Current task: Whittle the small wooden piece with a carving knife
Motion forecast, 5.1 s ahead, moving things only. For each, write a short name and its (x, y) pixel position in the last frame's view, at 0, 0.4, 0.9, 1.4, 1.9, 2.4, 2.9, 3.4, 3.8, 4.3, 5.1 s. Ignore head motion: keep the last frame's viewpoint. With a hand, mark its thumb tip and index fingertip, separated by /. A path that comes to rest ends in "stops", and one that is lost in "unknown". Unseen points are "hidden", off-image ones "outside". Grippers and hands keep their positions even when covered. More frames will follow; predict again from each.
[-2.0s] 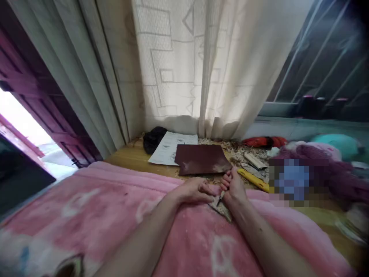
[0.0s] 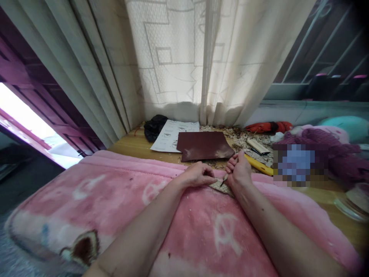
right hand: (245, 149)/(237, 158) (242, 154)/(236, 160) (242, 156)/(238, 162) (244, 158)/(238, 163) (244, 157)/(240, 163) (240, 159)/(239, 162) (244, 157)/(240, 161) (251, 151)/(242, 159) (245, 148)/(236, 159) stops

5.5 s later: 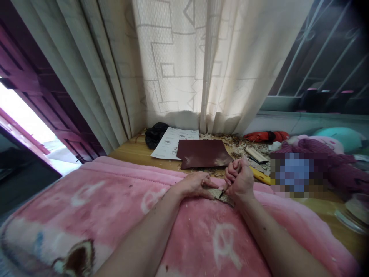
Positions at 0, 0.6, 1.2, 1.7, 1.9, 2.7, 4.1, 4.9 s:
carving knife: (225, 189) (225, 188) (223, 190) (221, 192) (221, 193) (224, 191) (232, 187) (234, 185)
left hand: (215, 200)/(219, 188) (215, 200)/(220, 188) (216, 191)/(218, 190) (214, 191)/(216, 188) (215, 191)/(216, 188) (216, 190)/(213, 190) (222, 197)/(210, 190) (225, 194)/(210, 188)
right hand: (243, 157)/(237, 168) (244, 157)/(238, 169) (241, 159)/(234, 170) (235, 162)/(228, 172) (234, 164)/(227, 173) (238, 158)/(233, 168) (257, 155)/(248, 166) (256, 155)/(249, 164)

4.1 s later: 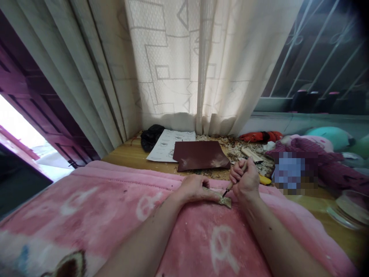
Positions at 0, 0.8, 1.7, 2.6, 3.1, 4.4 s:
left hand: (219, 199)/(207, 192) (222, 196)/(207, 191) (215, 200)/(208, 192) (212, 203)/(213, 193) (217, 203)/(218, 193) (215, 196)/(219, 193)

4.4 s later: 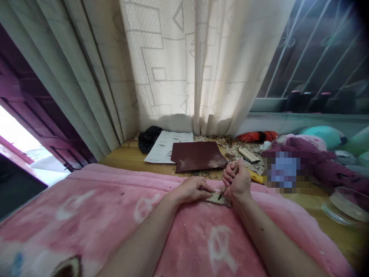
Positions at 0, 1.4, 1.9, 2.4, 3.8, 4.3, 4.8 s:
carving knife: (223, 190) hidden (217, 199) (218, 200) (224, 192) (227, 190) (226, 190)

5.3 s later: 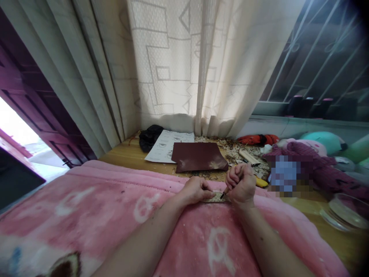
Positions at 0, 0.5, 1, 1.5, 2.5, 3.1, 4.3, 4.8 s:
right hand: (246, 163)/(240, 174) (248, 163)/(240, 174) (241, 162)/(234, 173) (232, 166)/(226, 177) (242, 164)/(233, 173) (232, 158)/(227, 170) (238, 156)/(234, 167) (245, 159)/(237, 169)

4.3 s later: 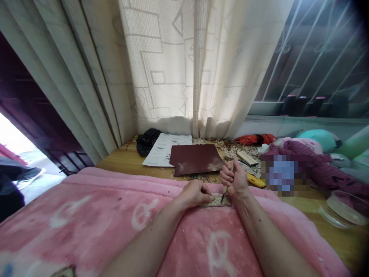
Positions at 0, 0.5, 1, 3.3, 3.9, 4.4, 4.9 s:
carving knife: (224, 192) (224, 191) (224, 192) (219, 197) stops
right hand: (235, 157)/(231, 168) (242, 160)/(234, 171) (243, 160)/(235, 172) (224, 161)/(221, 173) (232, 161)/(226, 171) (221, 158)/(219, 170) (236, 162)/(230, 172)

